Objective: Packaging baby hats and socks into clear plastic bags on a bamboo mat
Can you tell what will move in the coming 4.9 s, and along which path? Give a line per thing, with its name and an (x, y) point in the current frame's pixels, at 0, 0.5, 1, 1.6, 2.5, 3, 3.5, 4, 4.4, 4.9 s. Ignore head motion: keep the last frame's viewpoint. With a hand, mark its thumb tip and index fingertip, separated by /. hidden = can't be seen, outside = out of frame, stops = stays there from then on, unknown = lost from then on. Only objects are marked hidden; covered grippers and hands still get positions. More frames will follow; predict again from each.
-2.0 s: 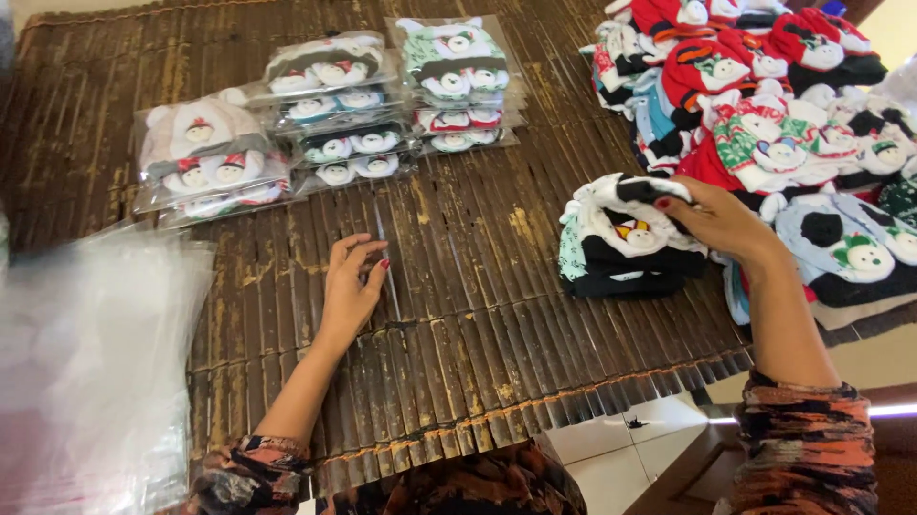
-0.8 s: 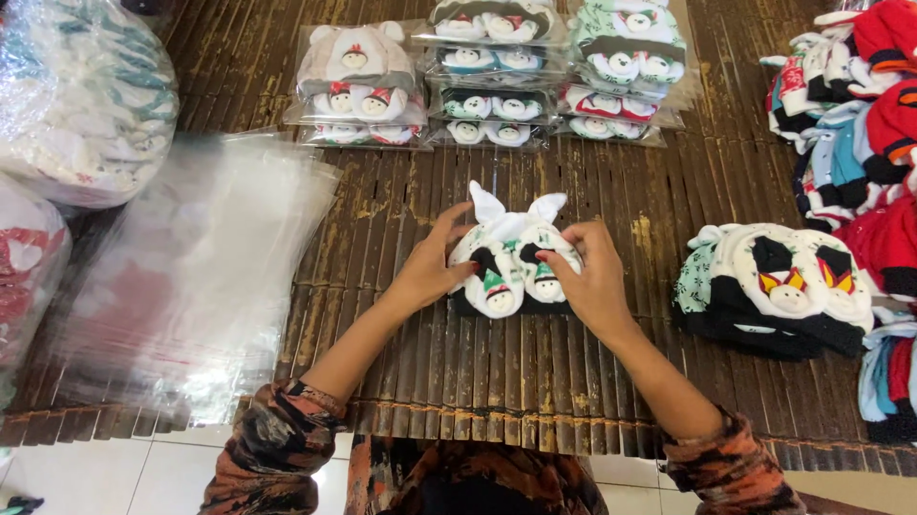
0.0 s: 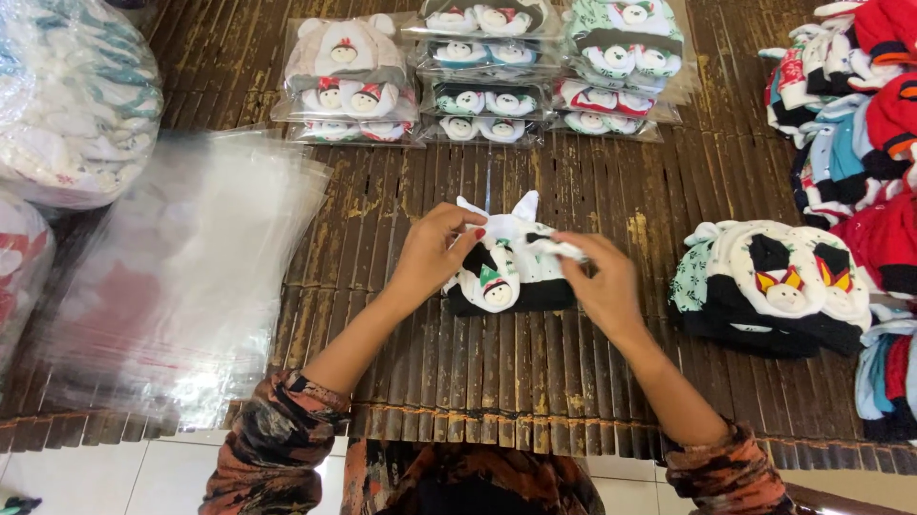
white baby sock with green-hatted face: (490, 276) (495, 272) (554, 240) (509, 288) (492, 303) (495, 302) (490, 303) (504, 301) stops
white baby sock with green-hatted face: (555, 248) (606, 249) (606, 249) (606, 249) (606, 249) (606, 249) (606, 249) (602, 246) (600, 245) (592, 262)
left hand: (478, 235)/(487, 227) (463, 213)/(471, 200) (486, 298)/(488, 279) (494, 254)/(493, 252) (476, 298)/(500, 273) (475, 297)/(498, 269) (476, 297)/(490, 278) (457, 314)/(457, 305) (517, 285)/(533, 271) (532, 255)/(532, 253)
right hand: (563, 259)/(556, 236) (534, 297)/(516, 266) (577, 239)/(576, 232) (505, 308)/(499, 295) (489, 324)/(493, 301) (512, 296)/(510, 293) (502, 301)/(501, 304) (595, 267)/(581, 258) (595, 269)/(580, 249) (586, 281)/(579, 253)

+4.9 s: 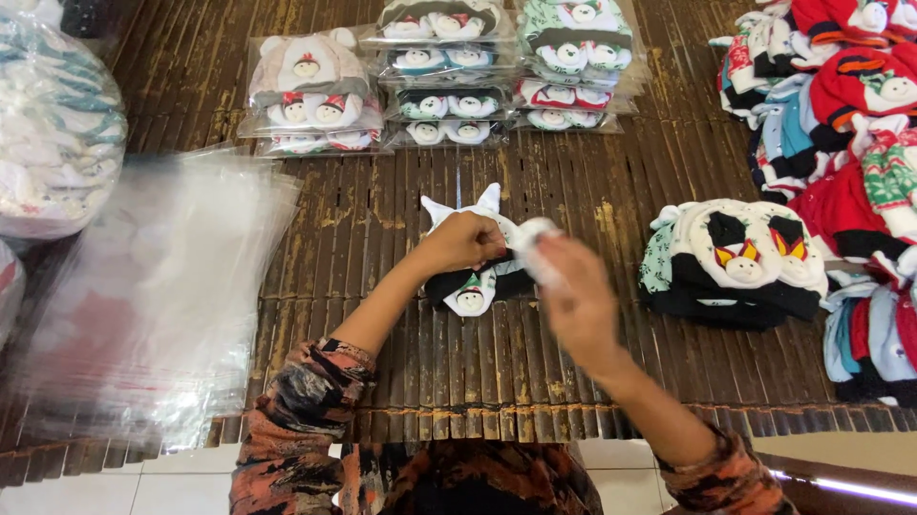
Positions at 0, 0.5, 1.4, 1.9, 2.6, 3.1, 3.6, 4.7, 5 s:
white baby hat with pointed ears: (480, 246) (476, 242) (473, 242) (470, 240) (474, 243) (469, 244) (460, 244) stops
white baby sock with green-hatted face: (537, 250) (513, 283) (510, 291) (508, 290) hidden hidden (509, 291) stops
left hand: (497, 254)/(497, 252) (504, 265)/(501, 262) (493, 288)/(509, 259) (493, 290)/(503, 273) (445, 307)/(447, 274) (439, 301)/(447, 284) (255, 264)/(262, 252) (482, 320)/(436, 240) (426, 270)/(430, 266)
right hand: (545, 272)/(535, 246) (509, 293)/(502, 281) (517, 291)/(519, 285) (519, 284)/(518, 279) (473, 284)/(476, 276) (477, 295)/(469, 295) (515, 272)/(504, 266) (453, 259)/(454, 267) (508, 217)/(496, 237)

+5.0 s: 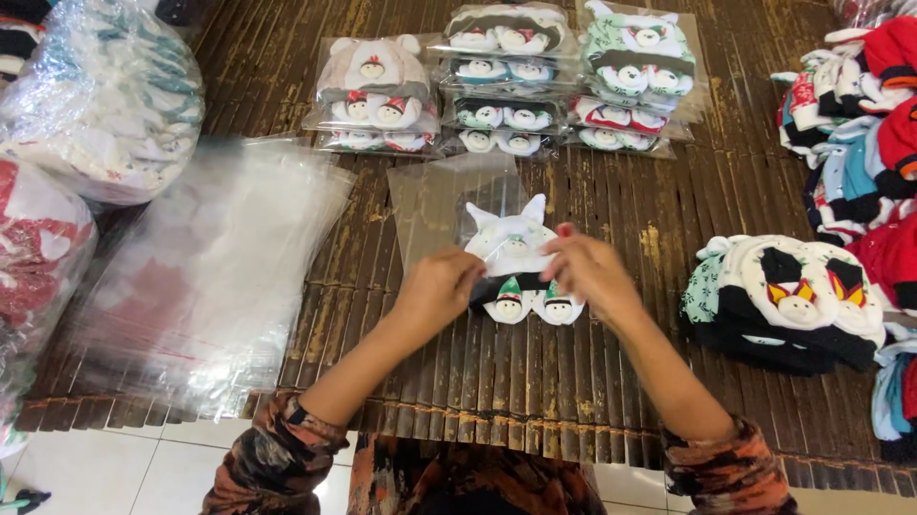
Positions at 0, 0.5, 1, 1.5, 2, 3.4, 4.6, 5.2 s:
white baby hat with pointed ears: (516, 250) (502, 257) (549, 281) (552, 288) (575, 292) (614, 311) (559, 290) (551, 282)
white baby sock with green-hatted face: (507, 302) (490, 306) (554, 341) (551, 344) (587, 352) (626, 377) (572, 347) (559, 338)
white baby sock with green-hatted face: (557, 303) (539, 309) (598, 318) (593, 330) (625, 325) (661, 356) (602, 324) (585, 301)
clear plastic bag: (456, 217) (455, 196) (488, 229) (471, 226) (476, 234) (468, 244) (447, 235) (452, 241)
left hand: (475, 275)/(479, 271) (450, 207)/(448, 210) (537, 284)/(536, 278) (520, 267)/(532, 256) (541, 306)/(551, 280) (534, 282)/(543, 272) (518, 297)/(535, 257) (550, 274)/(561, 243)
right hand: (564, 231)/(547, 250) (519, 263)/(540, 258) (589, 270)/(588, 263) (569, 299)/(570, 270) (635, 254)/(597, 268) (626, 320)/(646, 285) (570, 290)/(555, 246) (561, 287)/(567, 261)

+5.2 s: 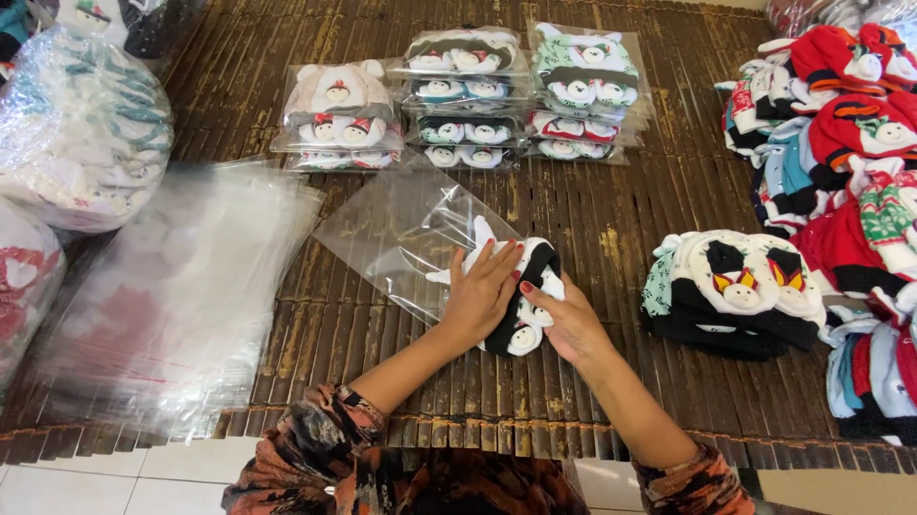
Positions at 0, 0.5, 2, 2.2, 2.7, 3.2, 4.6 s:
white baby hat with pointed ears: (512, 283) (494, 305) (500, 294) (500, 301) (496, 291) (490, 287) (467, 286)
white baby sock with green-hatted face: (523, 338) (532, 368) (504, 365) (499, 365) (477, 347) (483, 352) hidden
white baby sock with green-hatted face: (545, 300) (552, 338) (534, 343) (534, 353) (517, 347) (520, 334) hidden
clear plastic bag: (418, 250) (419, 282) (458, 267) (460, 269) (472, 253) (467, 255) (463, 279)
left hand: (512, 277)/(521, 247) (557, 297)/(563, 252) (497, 360)/(503, 300) (483, 355)/(498, 304) (481, 320)/(501, 289) (490, 325)/(513, 294) (496, 350)/(523, 327)
right hand: (523, 289)/(529, 265) (547, 298)/(545, 292) (540, 313)/(536, 300) (539, 324)/(567, 303) (511, 366)/(514, 343) (508, 360)/(496, 327) (489, 360)/(481, 319)

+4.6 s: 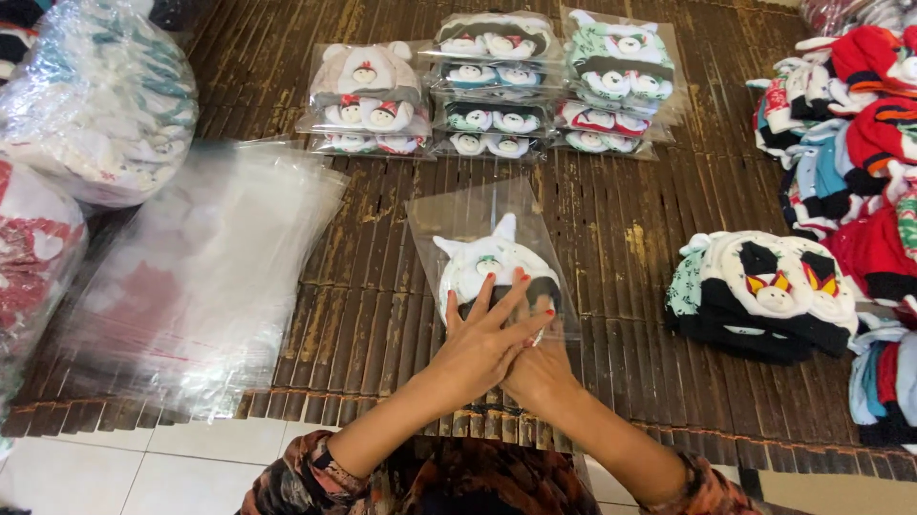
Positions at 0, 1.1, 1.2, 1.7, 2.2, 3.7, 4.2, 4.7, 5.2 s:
white baby hat with pointed ears: (494, 275) (485, 239) (486, 237) (487, 241) (499, 220) (323, 36) (365, 63) stops
white baby sock with green-hatted face: hidden (471, 286) (474, 285) (471, 286) (476, 238) (291, 81) (331, 97) (333, 86) (333, 86)
white baby sock with green-hatted face: hidden (517, 279) (516, 278) (516, 283) (524, 242) (336, 88) (368, 103) (370, 88) (370, 88)
clear plastic bag: (490, 267) (490, 267) (492, 266) (492, 268) (499, 228) (326, 39) (366, 70) stops
white baby hat with round ears: (775, 289) (775, 289) (775, 289) (775, 289) (775, 289) (775, 289) (775, 289) (775, 289) (804, 230)
white baby sock with red-yellow-eared face: (768, 280) (768, 280) (768, 280) (768, 280) (768, 280) (768, 280) (768, 280) (768, 280) (615, 291)
white baby sock with red-yellow-eared face: (825, 285) (825, 285) (825, 285) (825, 285) (825, 285) (825, 285) (825, 285) (729, 279) (631, 272)
left hand: (522, 341)/(550, 319) (441, 308)/(419, 270) (450, 308)/(414, 265) (436, 308)/(405, 262) (438, 261)/(398, 192) (281, 71)/(258, 26) (314, 87)/(303, 53) (409, 166)/(415, 133) (501, 282)/(518, 269)
right hand: (513, 351)/(506, 308) (597, 279)/(591, 288) (572, 274)/(566, 290) (569, 282)/(565, 290) (580, 248)/(574, 247) (388, 86)/(368, 59) (420, 127)/(412, 105) (712, 339)/(733, 248) (838, 226)/(843, 225)

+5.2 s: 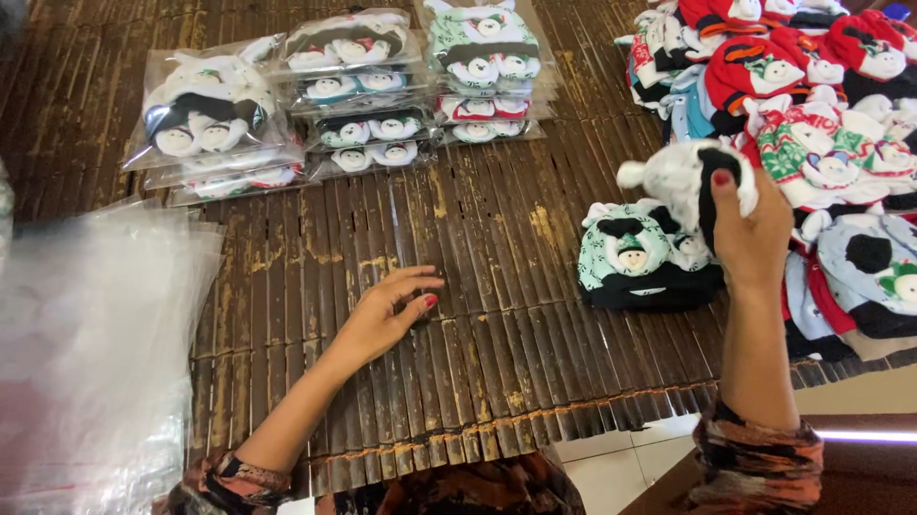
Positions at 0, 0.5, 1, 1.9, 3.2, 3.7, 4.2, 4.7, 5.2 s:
white baby hat with round ears: (695, 186) (440, 277) (429, 264) (434, 272) (436, 260) stops
white baby sock with red-yellow-eared face: (538, 285) (420, 322) (432, 308) (492, 239) (441, 317) (437, 322) (428, 326) stops
white baby sock with red-yellow-eared face: (552, 264) (453, 281) (454, 273) (440, 258) stops
left hand: (428, 303)/(441, 284) (417, 281)/(409, 266) (407, 284)/(389, 260) (455, 336)/(443, 313) (432, 303)/(436, 296) (410, 328)/(423, 298) (415, 320)/(425, 303) stops
right hand: (722, 179)/(726, 175) (427, 395)/(407, 321) (450, 254)/(473, 235) (525, 223)/(512, 231) (444, 331)/(449, 316) (463, 348)/(454, 312) (438, 335)/(437, 328) (431, 342)/(421, 326) (434, 346)/(425, 340)

